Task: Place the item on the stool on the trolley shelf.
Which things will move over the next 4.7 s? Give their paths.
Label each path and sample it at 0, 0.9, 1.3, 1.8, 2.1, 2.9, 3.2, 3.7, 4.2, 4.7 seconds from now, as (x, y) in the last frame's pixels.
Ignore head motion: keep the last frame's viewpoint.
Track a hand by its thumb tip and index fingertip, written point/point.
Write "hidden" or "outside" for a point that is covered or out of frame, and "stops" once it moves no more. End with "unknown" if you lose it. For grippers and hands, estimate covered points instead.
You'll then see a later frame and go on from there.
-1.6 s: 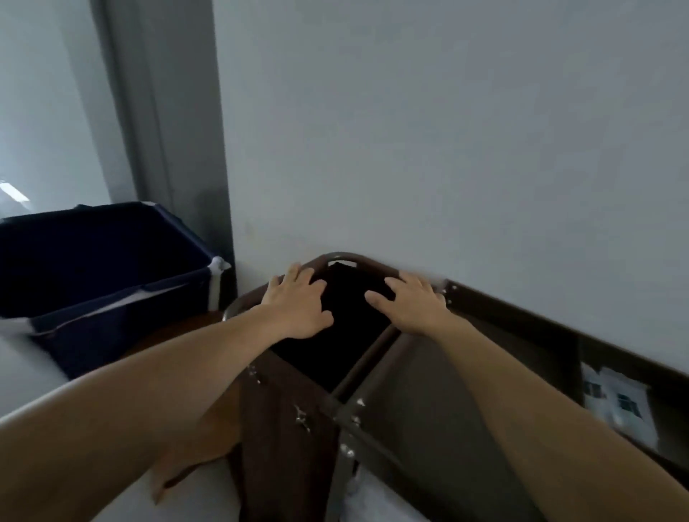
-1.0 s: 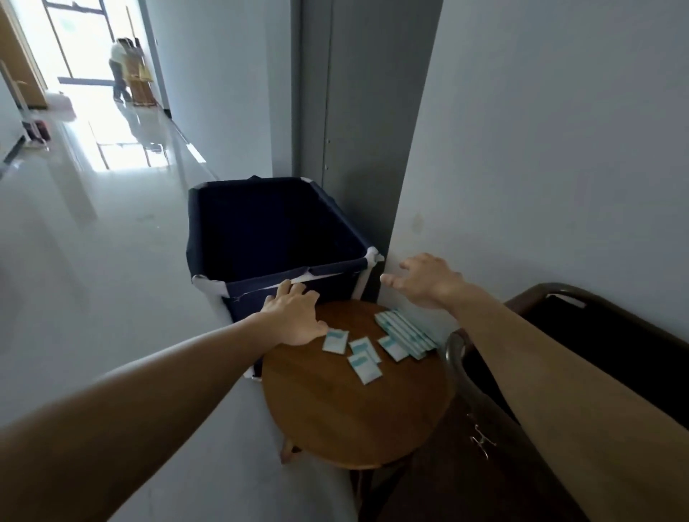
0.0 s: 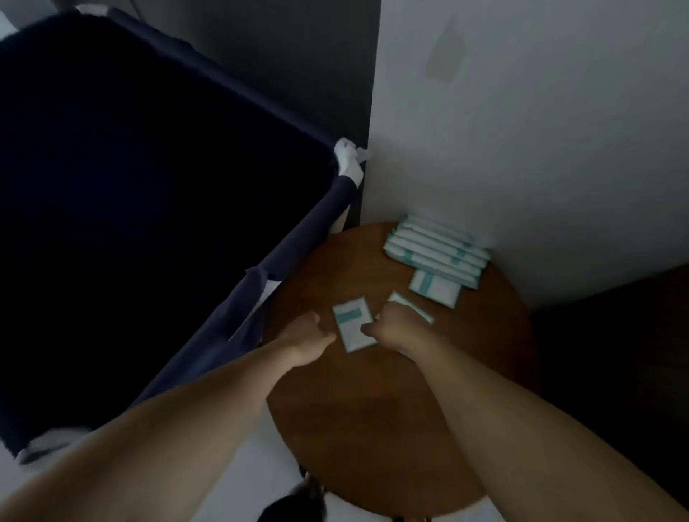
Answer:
small white and teal sachet: (353, 324) (368, 336) (380, 330) (447, 290) (551, 321) hidden hidden hidden hidden hidden
small white and teal sachet: (417, 346) (407, 338) (412, 364) (500, 339) outside hidden hidden hidden hidden hidden
left hand: (332, 329)/(317, 313) (364, 325)/(369, 324) (375, 321)/(379, 315) (439, 282)/(452, 278) (531, 305)/(554, 300) unknown
right hand: (361, 328)/(374, 334) (407, 333)/(420, 325) (413, 369)/(425, 350) (503, 350)/(515, 367) outside unknown

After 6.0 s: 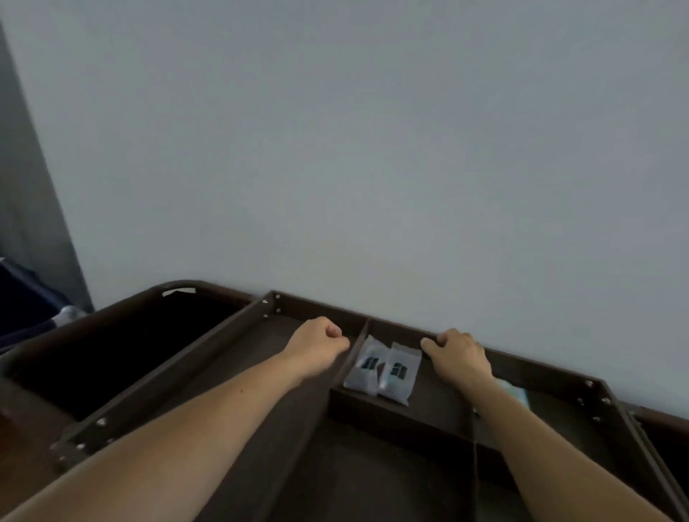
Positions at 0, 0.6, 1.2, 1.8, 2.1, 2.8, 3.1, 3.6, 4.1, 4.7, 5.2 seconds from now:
small white and teal sachet: (68, 420) (68, 420) (68, 420) (68, 420) (68, 420) (64, 423) (65, 425) (59, 412) (54, 416) (50, 394) (23, 322)
small white and teal sachet: (103, 398) (103, 398) (103, 398) (103, 398) (103, 398) (103, 398) (103, 398) (102, 396) (92, 406) (72, 397) (3, 338)
left hand: (344, 342)/(342, 341) outside outside outside outside (46, 401)/(46, 403) (50, 407)/(47, 409) (58, 401)/(58, 397) (52, 405)/(54, 401) (37, 386)/(45, 385) (3, 317)/(10, 319)
right hand: (423, 340)/(438, 345) outside/(25, 341) outside outside/(4, 339) (16, 356)/(41, 363) (54, 417)/(85, 409) (53, 418)/(64, 422) (84, 402)/(104, 396) (90, 410)/(111, 393) (72, 399)/(75, 399) (18, 337)/(21, 339)

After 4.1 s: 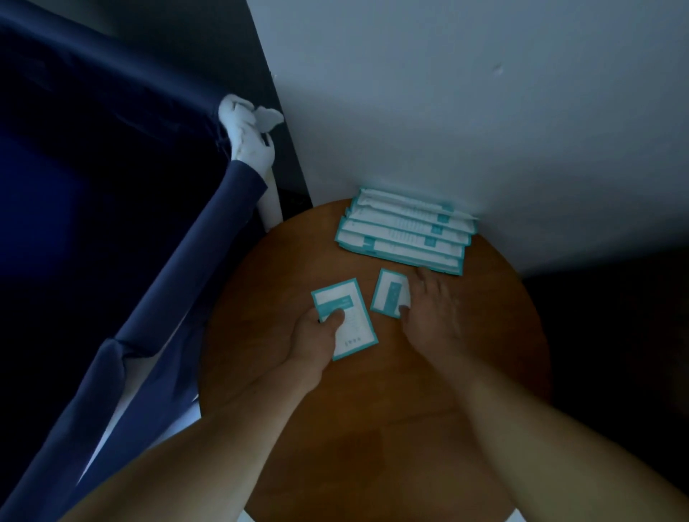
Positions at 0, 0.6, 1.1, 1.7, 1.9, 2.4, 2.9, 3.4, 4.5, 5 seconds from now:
small white and teal sachet: (346, 319) (354, 318) outside hidden hidden hidden hidden hidden hidden hidden
small white and teal sachet: (394, 295) (419, 325) outside hidden hidden hidden hidden hidden hidden hidden
left hand: (341, 311)/(343, 307) (346, 322)/(348, 310) (518, 433)/(526, 408) unknown
right hand: (404, 306)/(411, 269) (419, 326)/(429, 328) outside unknown

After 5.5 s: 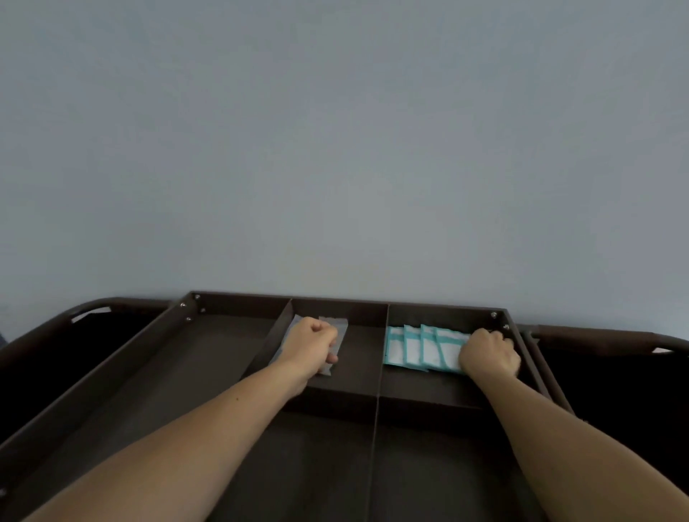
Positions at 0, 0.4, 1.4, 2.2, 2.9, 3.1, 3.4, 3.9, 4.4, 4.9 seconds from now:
long white and teal packet: hidden hidden hidden (82, 394) (82, 394) (82, 395) (86, 405) (39, 418) (22, 438) outside
long white and teal packet: hidden hidden hidden (58, 399) (58, 399) (58, 399) (58, 399) (58, 399) (70, 421) (46, 422)
left hand: (329, 334)/(333, 336) (246, 333)/(244, 329) outside outside outside (23, 412)/(30, 414) (35, 414)/(42, 414) (32, 412)/(30, 412) (19, 421)/(23, 416) outside
right hand: (477, 347)/(483, 340) (368, 316)/(381, 310) outside outside (46, 396)/(68, 389) (70, 398)/(87, 390) (83, 407)/(91, 404) (27, 435)/(38, 425) (63, 428)/(89, 418) (39, 429)/(49, 425)

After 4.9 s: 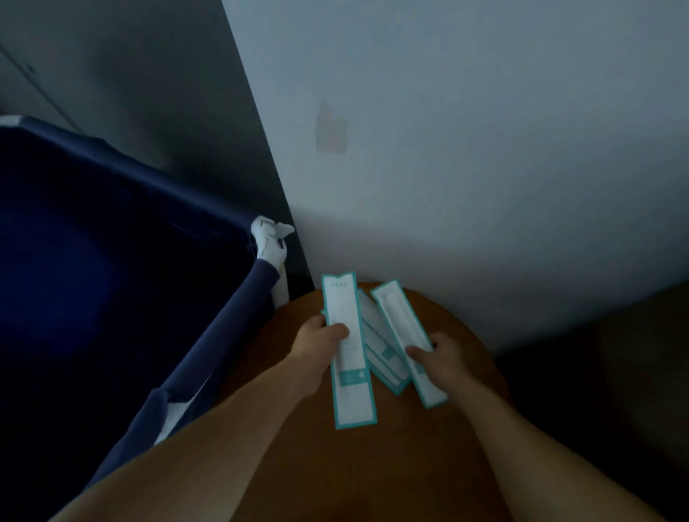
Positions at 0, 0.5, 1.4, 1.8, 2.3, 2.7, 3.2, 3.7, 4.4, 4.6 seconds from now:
long white and teal packet: (349, 351) (371, 417) hidden hidden hidden hidden hidden hidden hidden hidden
long white and teal packet: (409, 342) (538, 507) hidden hidden hidden hidden hidden hidden hidden hidden
left hand: (346, 333)/(343, 327) (369, 373)/(365, 380) unknown
right hand: (406, 353)/(418, 349) (503, 483)/(537, 481) unknown

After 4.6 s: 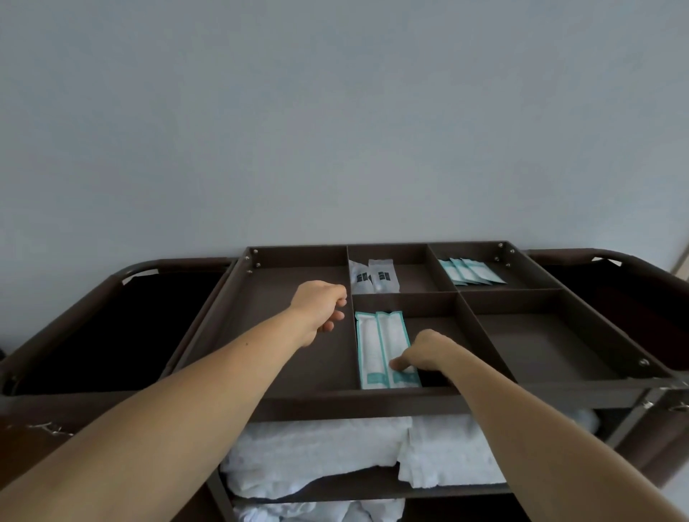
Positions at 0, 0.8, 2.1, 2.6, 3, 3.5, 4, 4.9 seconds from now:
long white and teal packet: hidden hidden (79, 407) (79, 407) (79, 407) (77, 409) (40, 418) outside
long white and teal packet: hidden hidden (68, 419) (68, 419) (68, 419) (68, 419) (68, 419) (40, 408)
left hand: (339, 295)/(344, 297) (197, 333)/(181, 320) outside outside outside (27, 421)/(32, 423) (39, 408)/(46, 409) outside
right hand: (388, 364)/(414, 354) (221, 342)/(245, 312) outside outside/(28, 386) (40, 411)/(65, 410) (66, 421)/(94, 409) (30, 428)/(39, 423) (29, 408)/(31, 404)

